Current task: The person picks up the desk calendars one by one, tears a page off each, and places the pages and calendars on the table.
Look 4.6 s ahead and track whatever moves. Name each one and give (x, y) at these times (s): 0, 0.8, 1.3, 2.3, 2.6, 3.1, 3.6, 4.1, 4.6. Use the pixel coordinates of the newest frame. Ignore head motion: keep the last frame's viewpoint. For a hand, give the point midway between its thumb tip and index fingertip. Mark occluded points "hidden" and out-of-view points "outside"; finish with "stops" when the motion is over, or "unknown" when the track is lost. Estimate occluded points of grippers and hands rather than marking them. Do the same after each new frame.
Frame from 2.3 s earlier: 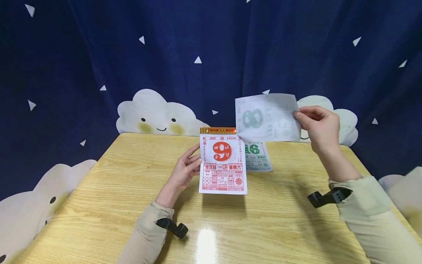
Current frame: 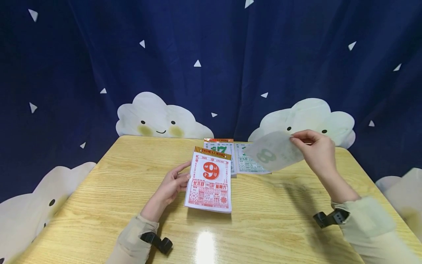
tear-off calendar with red 9: (210, 180) (209, 191) (210, 196) (210, 202) (211, 203) (215, 207) stops
calendar page with green 8: (276, 152) (268, 163) (267, 169) (266, 180) (266, 184) (261, 192) (258, 197) (261, 202) (261, 204)
left hand: (193, 168) (195, 177) (197, 182) (196, 189) (196, 191) (198, 197) stops
right hand: (293, 137) (282, 151) (281, 157) (278, 170) (279, 181) (274, 200) (267, 217) (266, 226) (264, 229)

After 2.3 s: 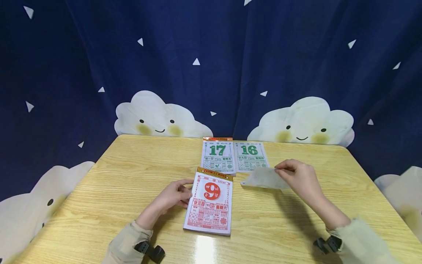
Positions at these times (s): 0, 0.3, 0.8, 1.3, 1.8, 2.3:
calendar page with green 8: (265, 179) (265, 183) (260, 191) (257, 196) (260, 201) (260, 203)
left hand: (196, 188) (195, 190) (197, 196) stops
right hand: (277, 169) (278, 180) (273, 199) (266, 216) (265, 225) (264, 228)

